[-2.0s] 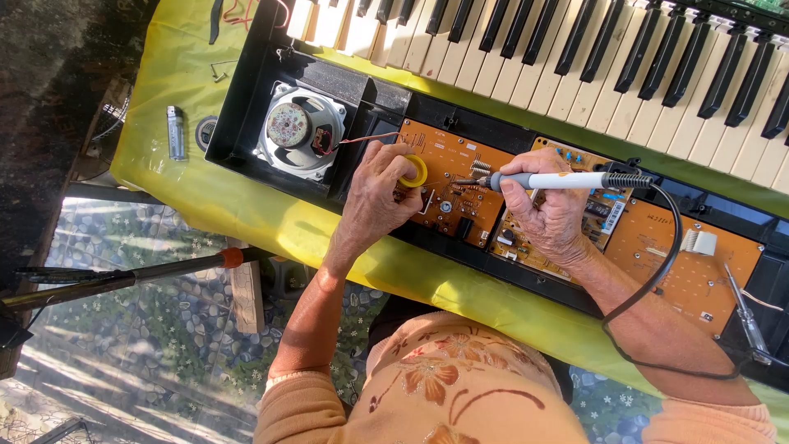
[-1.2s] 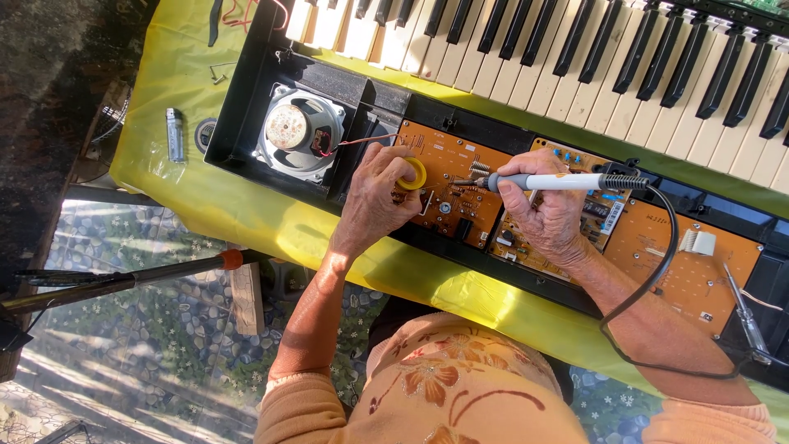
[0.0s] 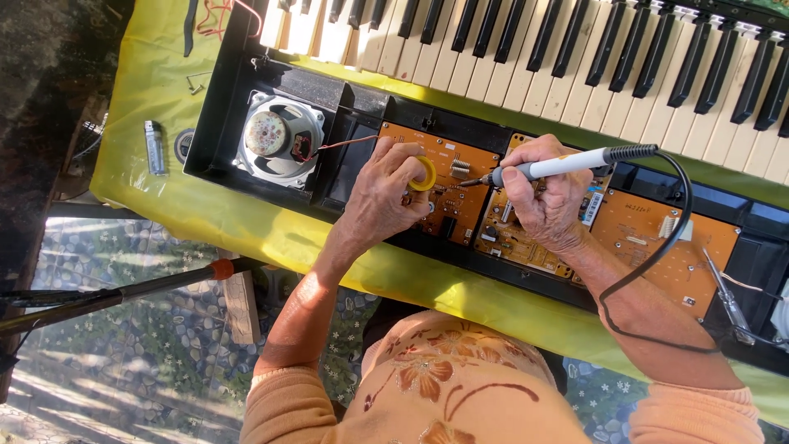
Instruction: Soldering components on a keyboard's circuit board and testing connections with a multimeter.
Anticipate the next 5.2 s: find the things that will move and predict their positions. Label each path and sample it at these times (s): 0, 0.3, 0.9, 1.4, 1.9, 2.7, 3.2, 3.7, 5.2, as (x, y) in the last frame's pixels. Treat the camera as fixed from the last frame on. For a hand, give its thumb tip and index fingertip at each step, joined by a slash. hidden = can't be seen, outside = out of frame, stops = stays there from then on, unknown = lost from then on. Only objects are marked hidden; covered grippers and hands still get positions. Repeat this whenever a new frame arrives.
white and grey soldering iron: (551, 166) (550, 166) (550, 167) (546, 168) (545, 169) (535, 171) (534, 171) (532, 172) (522, 176)
left hand: (417, 185)/(417, 181) (422, 192)/(422, 184) (421, 190)/(420, 184) (422, 192)/(420, 184) (419, 190)/(418, 184) (410, 187)/(411, 182) (408, 184)/(410, 181) (404, 185)/(409, 178) (401, 187)/(404, 182)
right hand: (503, 164)/(503, 162) (504, 165)/(503, 163) (504, 165)/(503, 164) (504, 166)/(503, 164) (503, 168)/(502, 163) (495, 171)/(492, 166) (493, 169)/(491, 164) (491, 169)/(489, 164) (480, 178)/(479, 168)

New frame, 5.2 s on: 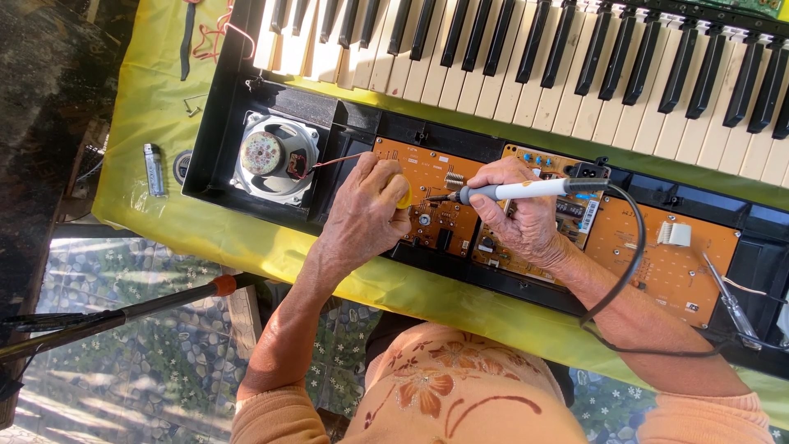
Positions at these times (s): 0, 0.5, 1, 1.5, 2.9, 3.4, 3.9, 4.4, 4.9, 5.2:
white and grey soldering iron: (514, 190) (512, 215) (507, 214) (507, 215) (502, 220) (499, 222) (495, 226) (493, 229) (531, 209) (580, 214)
yellow spool of solder wire: (404, 196) (409, 207) (418, 214) hidden (407, 192) (404, 193) (404, 195) (405, 198) (431, 219) (444, 219)
left hand: (396, 203)/(399, 199) (402, 212)/(406, 207) (410, 214)/(413, 208) (409, 210)/(414, 207) (408, 204)/(409, 207) (405, 203)/(406, 205) (408, 203)/(407, 202) (403, 204)/(408, 203) (420, 229)/(424, 227) (438, 231)/(440, 227)
right hand: (473, 193)/(472, 182) (465, 210)/(468, 202) (467, 210)/(469, 204) (465, 211)/(468, 203) (457, 214)/(459, 205) (454, 217)/(459, 205) (454, 221)/(458, 208) (450, 222)/(454, 208) (482, 207)/(484, 200) (520, 209)/(522, 197)

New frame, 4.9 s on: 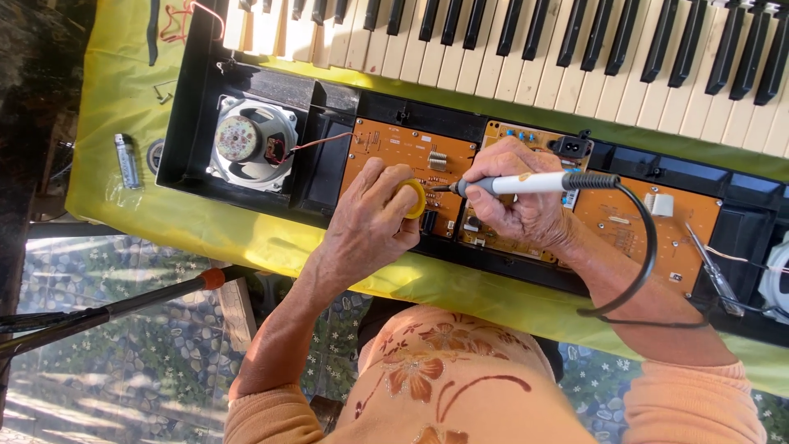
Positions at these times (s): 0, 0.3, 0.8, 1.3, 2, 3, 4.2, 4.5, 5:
white and grey soldering iron: (513, 184) (561, 186) (699, 227) outside (763, 132) outside (740, 126) (767, 132) (747, 146)
yellow spool of solder wire: (413, 199) (426, 198) (485, 166) (569, 136) (546, 114) (549, 103) (539, 109) (536, 123) (538, 125)
left hand: (403, 209)/(406, 207) (421, 211)/(422, 206) (482, 177)/(483, 172) (559, 148)/(563, 142) (547, 130)/(552, 121) (546, 122)/(549, 109) (532, 127)/(537, 116) (523, 141)/(530, 129) (525, 141)/(534, 132)
right hand: (463, 183)/(465, 177) (501, 184)/(503, 171) (650, 192)/(658, 184) outside/(780, 112) (719, 132)/(705, 116) outside (672, 135)/(685, 122) (686, 134)/(693, 125) (659, 140)/(679, 116)

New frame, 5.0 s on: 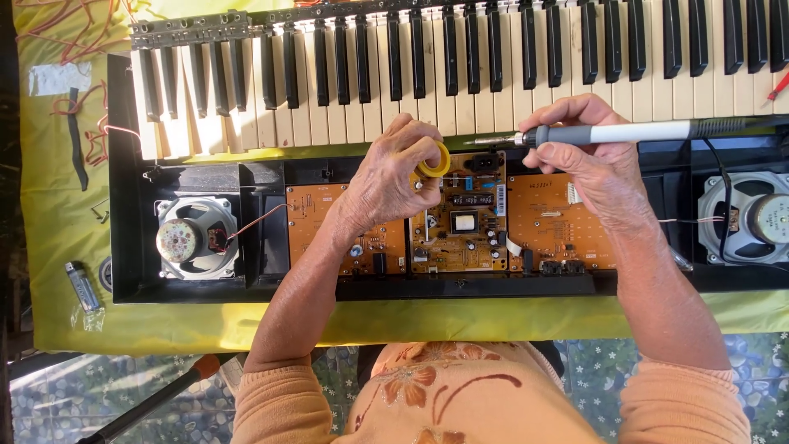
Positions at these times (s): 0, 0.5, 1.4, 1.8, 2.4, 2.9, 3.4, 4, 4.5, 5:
white and grey soldering iron: (607, 133) (618, 121) (524, 209) (534, 213) (522, 210) (517, 215) (524, 215) (534, 196) (522, 217) (596, 192)
yellow spool of solder wire: (433, 158) (434, 157) (423, 217) (421, 218) (425, 218) (422, 216) (420, 217) (417, 231) (424, 233) (423, 249)
left hand: (428, 173)/(429, 165) (432, 176)/(430, 167) (424, 225)/(417, 205) (420, 228)/(414, 204) (424, 226)/(419, 200) (424, 226)/(415, 198) (424, 227)/(416, 201) (432, 245)/(419, 229) (440, 246)/(426, 231) (431, 263)/(419, 255)
right hand: (537, 145)/(546, 120) (544, 131)/(561, 124) (465, 210)/(473, 202) (472, 208)/(481, 200) (463, 210)/(472, 198) (458, 211)/(465, 204) (465, 207)/(472, 202) (482, 204)/(481, 204) (472, 223)/(474, 229) (511, 212)/(515, 197)

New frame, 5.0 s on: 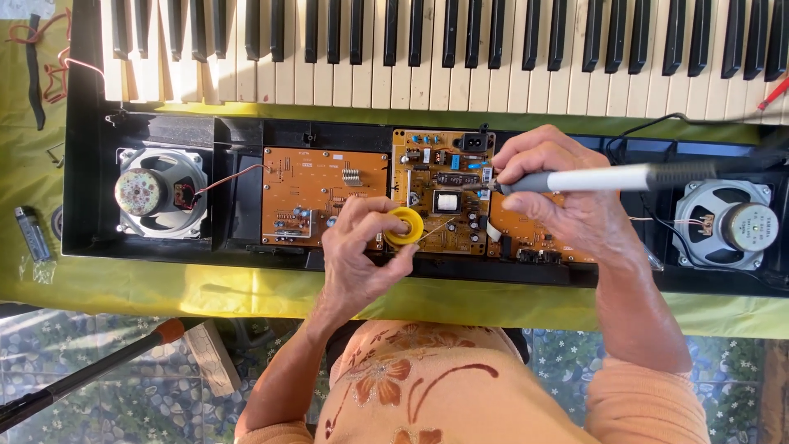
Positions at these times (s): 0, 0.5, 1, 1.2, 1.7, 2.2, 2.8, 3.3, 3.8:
white and grey soldering iron: (586, 180) (593, 260) (570, 279) (563, 279) (558, 279) (557, 281) (543, 280) stops
yellow spool of solder wire: (403, 226) (422, 231) (439, 233) (438, 233) (440, 232) (436, 231) (434, 232) stops
left hand: (410, 241)/(399, 232) (422, 244)/(423, 229) (437, 251)/(438, 220) (436, 251)/(437, 220) (437, 252)/(439, 222) (434, 249)/(435, 221) (429, 248)/(431, 223) stops
right hand: (498, 194)/(503, 179) (525, 251)/(541, 235) (515, 256)/(528, 246) (511, 257)/(522, 248) (508, 255)/(518, 247) (507, 255)/(516, 248) (495, 255)/(504, 246) stops

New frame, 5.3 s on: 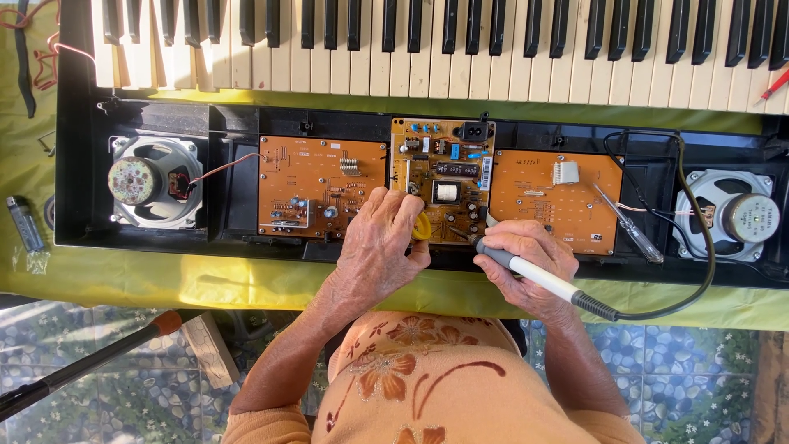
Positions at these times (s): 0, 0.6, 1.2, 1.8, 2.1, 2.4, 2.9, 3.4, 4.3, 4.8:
white and grey soldering iron: (528, 270) (524, 271) (519, 270) (507, 267) (499, 264) (498, 265) (498, 265) (495, 264) (494, 265) (535, 245)
yellow spool of solder wire: (422, 227) (416, 225) (414, 221) (411, 216) (407, 215) (407, 217) (404, 219) (402, 219) (405, 216) (404, 234)
left hand: (411, 241)/(416, 217) (407, 240)/(409, 218) (405, 234)/(408, 214) (403, 230)/(403, 206) (398, 227)/(400, 203) (396, 228)/(398, 204) (396, 231)/(395, 207) (394, 231)/(393, 209) (405, 230)/(401, 209) (420, 251)/(402, 237)
right hand: (479, 251)/(485, 241) (475, 252)/(480, 242) (471, 251)/(478, 240) (465, 244)/(470, 232) (460, 241)/(464, 229) (459, 247)/(463, 231) (459, 247)/(462, 231) (456, 247)/(459, 231) (459, 251)/(462, 234) (504, 234)/(504, 228)

